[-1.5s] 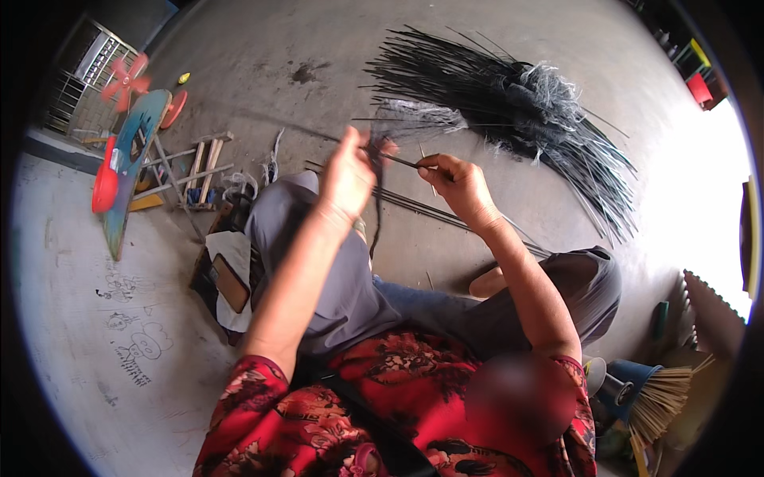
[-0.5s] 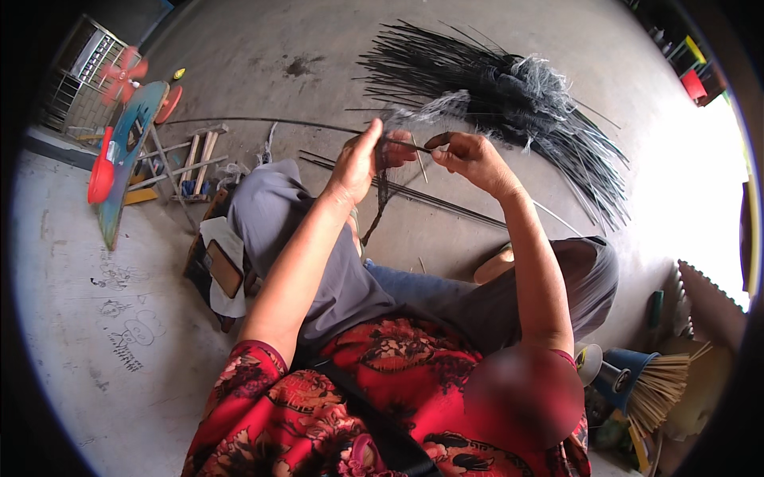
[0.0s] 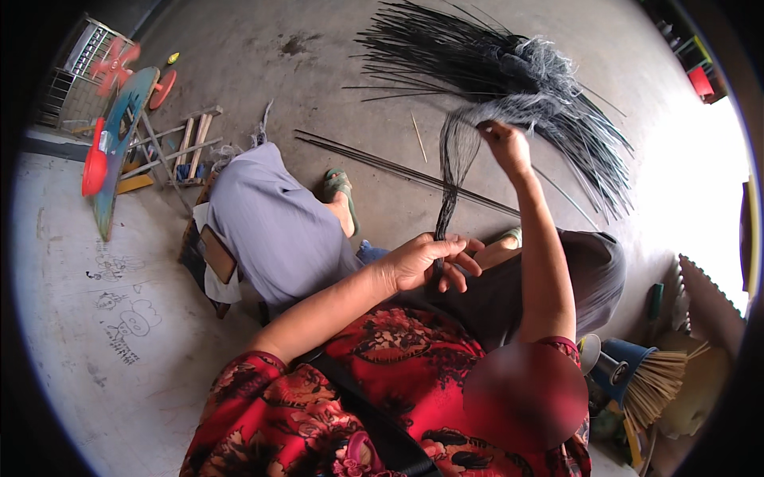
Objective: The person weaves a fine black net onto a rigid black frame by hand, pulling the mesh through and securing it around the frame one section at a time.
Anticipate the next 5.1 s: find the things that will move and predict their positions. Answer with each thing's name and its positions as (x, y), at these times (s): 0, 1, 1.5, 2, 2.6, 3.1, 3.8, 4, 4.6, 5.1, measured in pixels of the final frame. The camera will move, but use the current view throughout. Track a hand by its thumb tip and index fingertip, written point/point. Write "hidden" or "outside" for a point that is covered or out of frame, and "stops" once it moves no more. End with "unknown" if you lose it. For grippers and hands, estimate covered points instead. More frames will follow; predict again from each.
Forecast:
fine black mesh net: (451, 191) (425, 210) (432, 170) (440, 118) (423, 51) (410, 56) (380, 42) (381, 26) (345, 30) (350, 22)
thin black frame rod: (480, 126) (407, 209) (423, 206) stops
left hand: (451, 243)/(467, 249) (422, 205)/(433, 207) (427, 166)/(435, 173) (392, 99)/(392, 114) (431, 72)/(437, 69) (386, 23)/(384, 29) (366, 3)/(381, 12) (379, 3)/(390, 12) (357, 6)/(372, 3) outside/(361, 2)
right hand: (470, 129)/(472, 125) (421, 227)/(421, 224) (408, 175)/(404, 187) (431, 134)/(430, 124) (425, 38)/(420, 24) (410, 17)/(415, 25) outside outside outside outside

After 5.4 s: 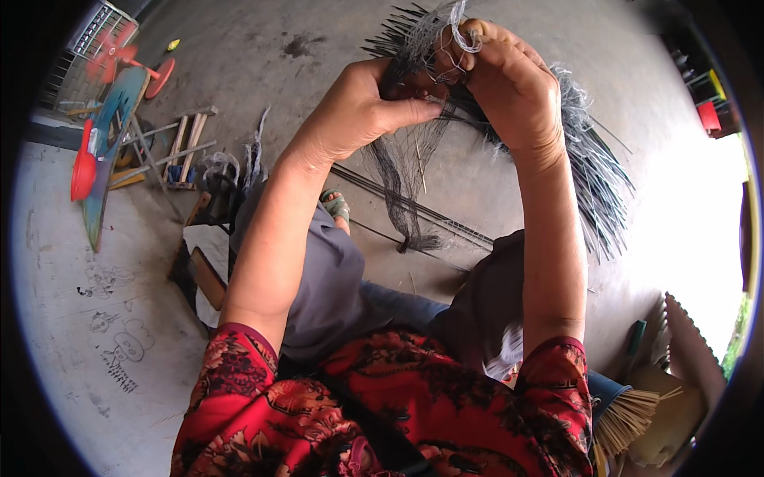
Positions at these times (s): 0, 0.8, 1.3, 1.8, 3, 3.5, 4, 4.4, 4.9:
fine black mesh net: (394, 131) (402, 139) (455, 295) (463, 216) (434, 211) (427, 211) (406, 215) (396, 206) (387, 203)
left hand: (430, 111)/(426, 95) (372, 75)/(382, 79) (449, 240)/(497, 203) (439, 244)/(442, 245) (412, 236)/(413, 242) (412, 235)/(415, 240) (406, 229)/(408, 233) (395, 215)/(401, 219) (391, 209)/(392, 214)
right hand: (460, 47)/(437, 51) (503, 72)/(489, 86) (383, 308)/(387, 249) (556, 141)/(540, 144) (454, 209)/(466, 166) (454, 203)/(463, 162) (423, 210)/(421, 214) (415, 213)/(415, 222) (409, 205)/(405, 213)

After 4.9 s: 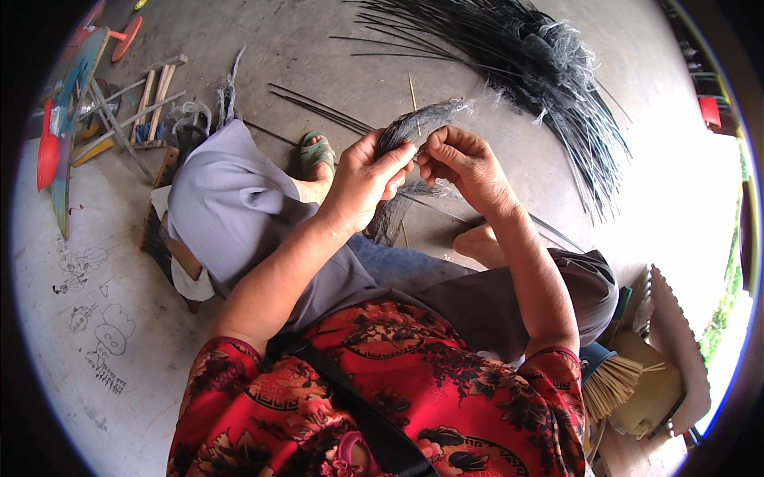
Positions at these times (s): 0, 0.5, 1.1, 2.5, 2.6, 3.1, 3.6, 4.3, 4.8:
fine black mesh net: (392, 137) (370, 128) (308, 74) (318, 86) (301, 86) (366, 116) (363, 109) (384, 131) (365, 122)
thin black frame rod: hidden hidden hidden (499, 157) (497, 169) (512, 183) (507, 184) (501, 199) (510, 188)
left hand: (397, 144)/(398, 151) (369, 128)/(380, 136) (318, 80)/(327, 87) (322, 92)/(330, 97) (309, 86)/(315, 93) (371, 113)/(377, 113) (373, 113)/(379, 116) (391, 139)/(397, 142) (365, 114)/(380, 126)
right hand: (422, 140)/(414, 151) (404, 159)/(404, 166) (427, 116)/(432, 120) (480, 168)/(477, 165) (483, 174)/(481, 171) (445, 157)/(434, 141) (445, 155)/(435, 131) (431, 161)/(451, 110) (448, 150)/(432, 122)

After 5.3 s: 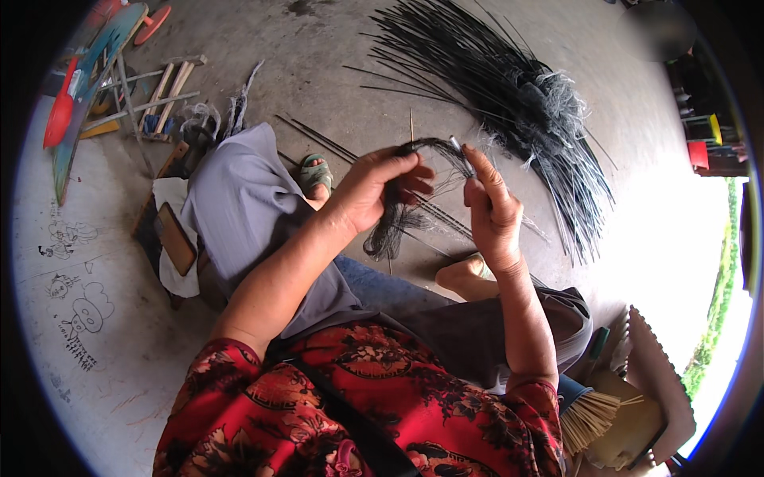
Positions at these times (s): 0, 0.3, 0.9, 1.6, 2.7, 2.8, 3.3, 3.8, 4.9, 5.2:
fine black mesh net: (403, 155) (392, 150) (433, 81) (475, 58) (467, 71) (477, 78) (490, 87) (491, 89) (475, 96) (470, 96)
thin black frame rod: (507, 205) (499, 223) (558, 189) (570, 129) (572, 159) (568, 161) (567, 165) (562, 164) (558, 153) (553, 157)
left hand: (398, 150)/(409, 158) (392, 144)/(401, 153) (431, 77)/(442, 89) (472, 53)/(478, 62) (461, 60)/(466, 72) (465, 73)/(470, 86) (460, 75)/(467, 89) (458, 70)/(465, 82) (448, 55)/(452, 67) (441, 55)/(443, 63)
right hand: (457, 184)/(455, 153) (448, 184)/(442, 173) (497, 144)/(488, 108) (516, 88)/(515, 64) (520, 119)/(510, 99) (515, 112)/(512, 97) (513, 102)/(513, 83) (515, 103)/(512, 82) (498, 104)/(491, 92) (492, 105)/(492, 98)

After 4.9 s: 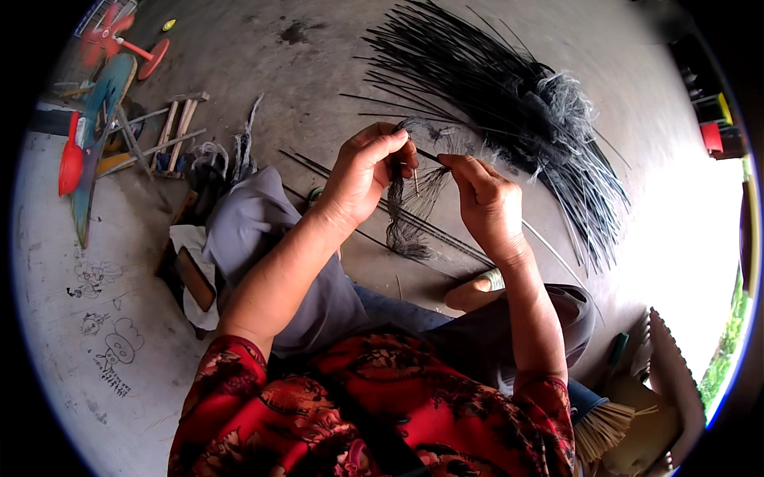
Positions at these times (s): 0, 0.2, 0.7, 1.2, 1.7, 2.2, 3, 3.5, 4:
fine black mesh net: (418, 167) (414, 165) (437, 170) (433, 178) (446, 181) (448, 179) (439, 175) (440, 179) (433, 179)
thin black frame rod: (513, 212) (510, 213) (542, 196) (529, 224) (521, 218) (519, 218) (505, 216) (513, 212) (506, 215)
left hand: (383, 131)/(391, 140) (376, 131)/(381, 138) (343, 126)/(363, 128) (388, 131)/(400, 141) (409, 147)/(420, 161) (408, 147)/(416, 155) (399, 148)/(412, 157) (385, 138)/(398, 144) (372, 131)/(387, 136)
right hand: (446, 168)/(436, 157) (442, 166)/(441, 159) (491, 168)/(488, 161) (474, 183)/(462, 157) (472, 174)/(466, 153) (463, 172)/(463, 139) (451, 164)/(445, 136) (460, 169)/(456, 138) (446, 174)/(435, 156)

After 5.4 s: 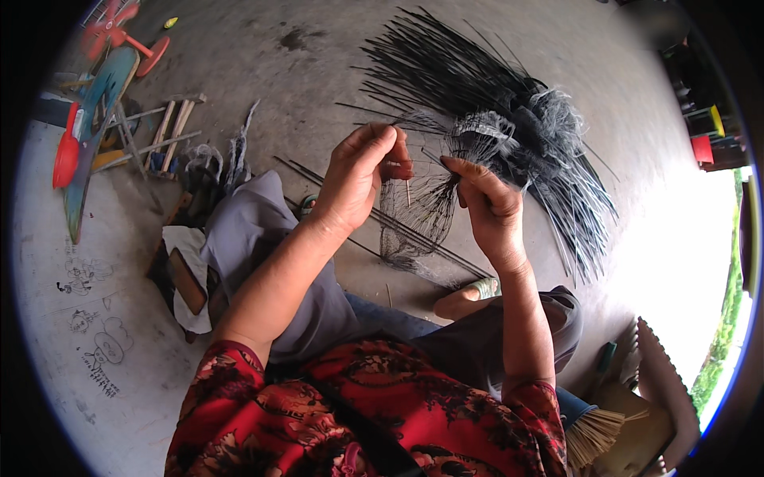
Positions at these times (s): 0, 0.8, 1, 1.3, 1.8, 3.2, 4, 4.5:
fine black mesh net: (439, 185) (427, 207) (445, 205) (472, 209) (437, 196) (423, 194) stops
thin black frame rod: (504, 215) (480, 293) (535, 255) (531, 238) (512, 231) (485, 217) (481, 219) (493, 221)
left hand: (377, 130)/(391, 138) (325, 110)/(333, 134) (323, 118)/(333, 140) (394, 160)/(419, 185) (367, 140)/(377, 144) (363, 145)/(377, 150) (360, 136)/(373, 144) (374, 139)/(385, 148)
right hand: (449, 178)/(437, 157) (427, 280)/(406, 271) (505, 223)/(492, 207) (486, 201)/(480, 175) (457, 203)/(441, 176) (431, 184)/(417, 163) (427, 184)/(412, 162) (434, 177)/(426, 169)

